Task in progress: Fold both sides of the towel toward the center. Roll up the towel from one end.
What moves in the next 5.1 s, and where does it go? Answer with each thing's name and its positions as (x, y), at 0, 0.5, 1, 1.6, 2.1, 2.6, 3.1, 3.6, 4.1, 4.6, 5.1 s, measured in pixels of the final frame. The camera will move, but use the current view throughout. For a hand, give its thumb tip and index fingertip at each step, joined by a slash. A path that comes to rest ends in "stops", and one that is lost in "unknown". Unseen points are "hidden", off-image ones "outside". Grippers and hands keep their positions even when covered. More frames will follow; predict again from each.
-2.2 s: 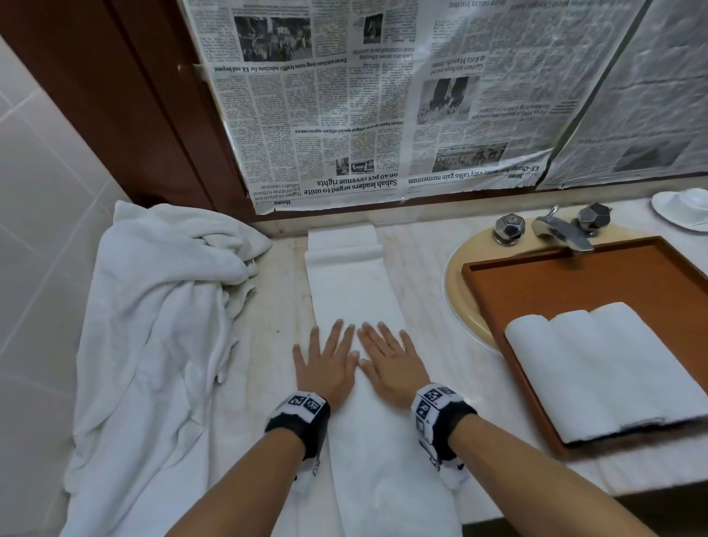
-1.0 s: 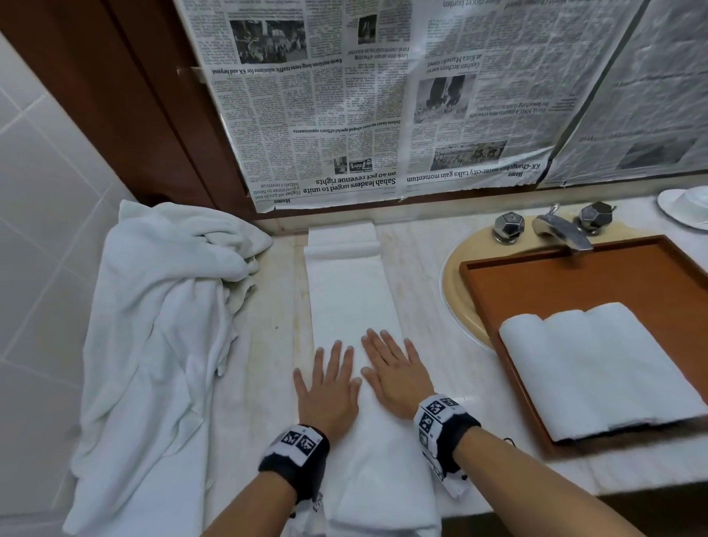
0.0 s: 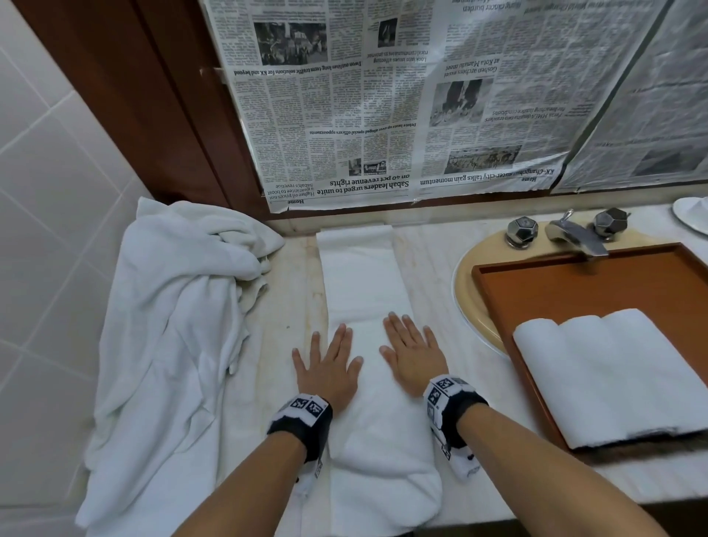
white hand towel: (371, 360) (373, 358) (376, 364) (369, 385) (373, 400) (375, 388) (378, 385) (376, 352) (377, 367) stops
left hand: (358, 357)/(348, 330) (359, 398)/(353, 379) (370, 459)/(366, 449) (359, 495)/(352, 485) outside (364, 481)/(366, 434) (361, 487)/(357, 434) (363, 407)/(351, 374) outside/(385, 498) (360, 491)/(365, 475) (359, 494)/(367, 489)
right hand: (384, 346)/(388, 319) (409, 406)/(411, 387) (420, 466)/(422, 460) (436, 517)/(449, 529) outside (379, 479)/(377, 440) (413, 480)/(408, 438) (396, 413)/(398, 374) outside/(410, 505) (423, 479)/(417, 467) (431, 512)/(425, 494)

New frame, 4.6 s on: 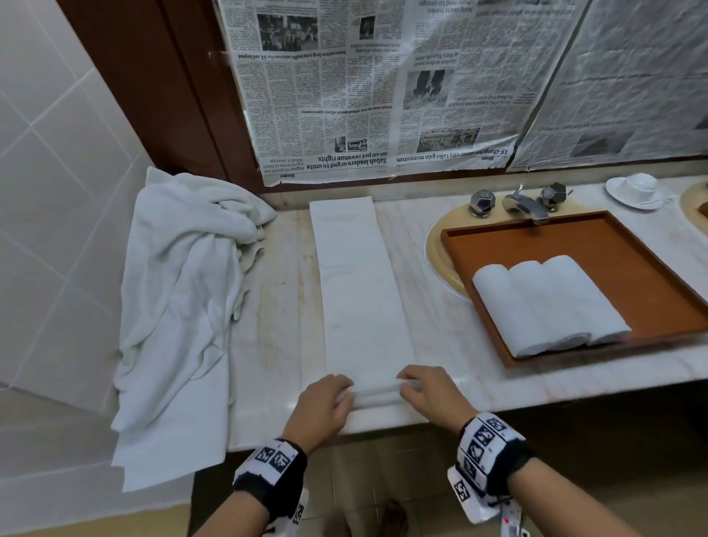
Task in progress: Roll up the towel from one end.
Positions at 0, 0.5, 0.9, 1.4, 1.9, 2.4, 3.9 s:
left hand: (351, 394)/(355, 387) (350, 403)/(356, 398) (361, 399)/(358, 391) (354, 380)/(352, 377) (351, 352)/(342, 359) (362, 383)/(353, 365) (354, 344)/(336, 367)
right hand: (401, 385)/(396, 380) (407, 412)/(403, 399) (402, 380)/(402, 379) (408, 400)/(407, 382) (406, 345)/(401, 338) (402, 359)/(397, 354) (398, 338)/(397, 333)

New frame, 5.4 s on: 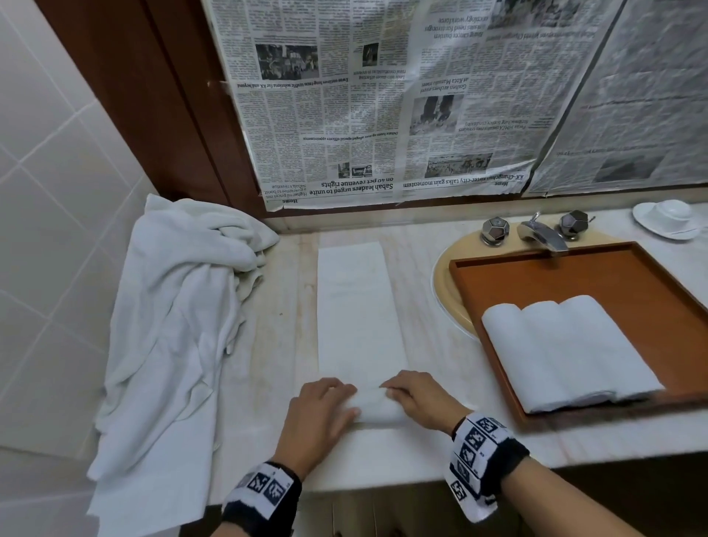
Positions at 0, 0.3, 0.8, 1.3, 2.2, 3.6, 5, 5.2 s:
white hand towel: (358, 343) (358, 346) (361, 352) (360, 352) (360, 366) (361, 376) (361, 404) (366, 398)
left hand: (355, 407)/(355, 391) (353, 396)/(350, 389) (362, 417)/(354, 391) (364, 411)/(354, 381) (365, 422)/(359, 389) (360, 423)/(362, 394) (364, 419)/(358, 398) (364, 432)/(353, 385)
right hand: (389, 386)/(380, 385) (383, 415)/(385, 404) (379, 392)/(383, 394) (375, 419)/(379, 384) (379, 422)/(383, 395) (374, 421)/(381, 394) (374, 464)/(384, 414) (372, 430)/(374, 388)

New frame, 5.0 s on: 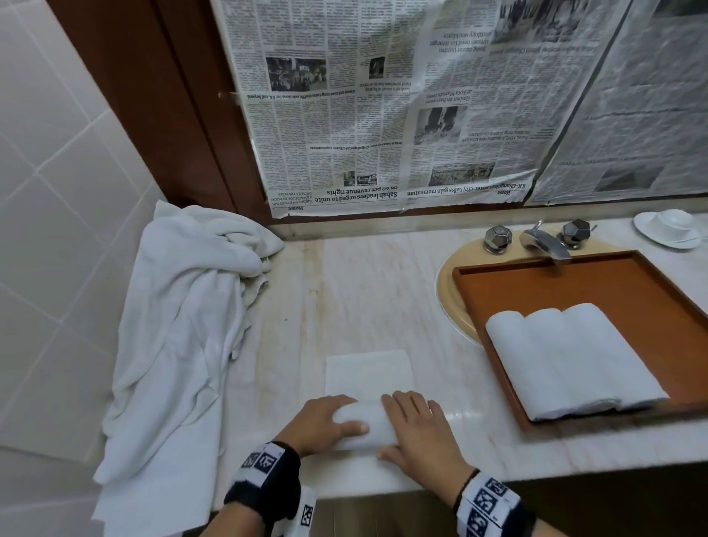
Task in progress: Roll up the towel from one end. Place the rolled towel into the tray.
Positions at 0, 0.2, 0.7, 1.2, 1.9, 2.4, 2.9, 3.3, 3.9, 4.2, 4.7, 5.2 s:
white hand towel: (366, 410) (372, 405) (369, 405) (373, 417) (377, 417) (484, 386) outside outside outside (707, 326) (707, 326) outside
left hand: (369, 425)/(363, 404) (369, 438)/(358, 391) (365, 424)/(355, 382) (372, 433)/(366, 395) (386, 427)/(359, 420) (459, 380)/(454, 361) (652, 308)/(640, 304) (668, 315)/(658, 308) (647, 317)/(645, 312) (616, 317)/(619, 302) (602, 321)/(600, 311) (599, 322)/(590, 300)
right hand: (380, 470)/(389, 421) (377, 436)/(379, 395) (383, 433)/(386, 391) (391, 474)/(400, 409) (390, 456)/(403, 410) (473, 413)/(479, 378) (666, 360)/(660, 335) (669, 347)/(672, 336) (672, 362)/(662, 356) (674, 364)/(673, 338) (677, 362)/(666, 342) (662, 360)/(681, 339)

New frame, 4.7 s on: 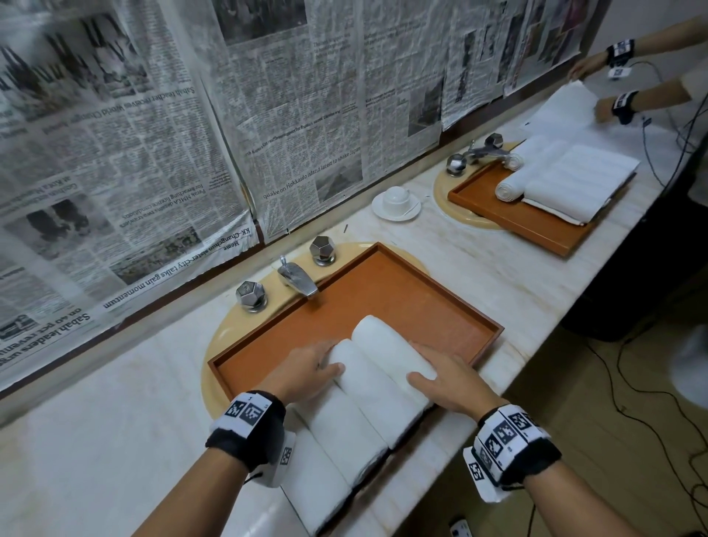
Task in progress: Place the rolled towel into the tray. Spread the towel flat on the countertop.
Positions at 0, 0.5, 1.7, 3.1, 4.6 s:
left hand: (345, 363)/(346, 345) (341, 368)/(333, 340) outside outside outside
right hand: (410, 373)/(406, 344) (401, 377)/(412, 336) outside outside outside

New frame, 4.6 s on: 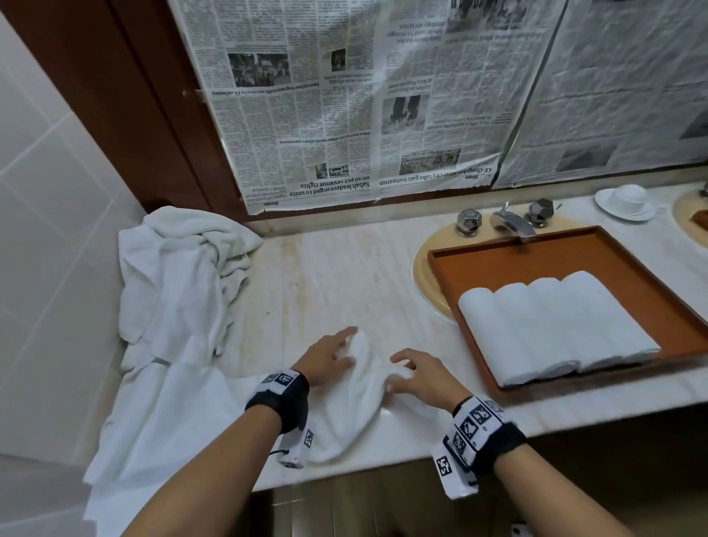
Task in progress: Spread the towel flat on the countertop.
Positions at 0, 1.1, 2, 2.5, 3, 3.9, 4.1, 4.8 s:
white hand towel: (337, 404) (322, 422) (355, 411) (357, 408) (362, 419) (373, 516) (373, 522) (366, 480)
left hand: (356, 360)/(354, 329) (287, 374)/(283, 365) (334, 354)/(332, 345) (333, 350)/(330, 349) (335, 365)/(333, 371) (331, 492)/(337, 490) (320, 458)/(325, 447) (237, 363)/(239, 367)
right hand: (386, 388)/(391, 360) (360, 375)/(364, 375) (435, 421)/(424, 387) (424, 390)/(423, 385) (422, 402)/(419, 384) (417, 419)/(419, 424) (437, 427)/(440, 435) (443, 367)/(447, 361)

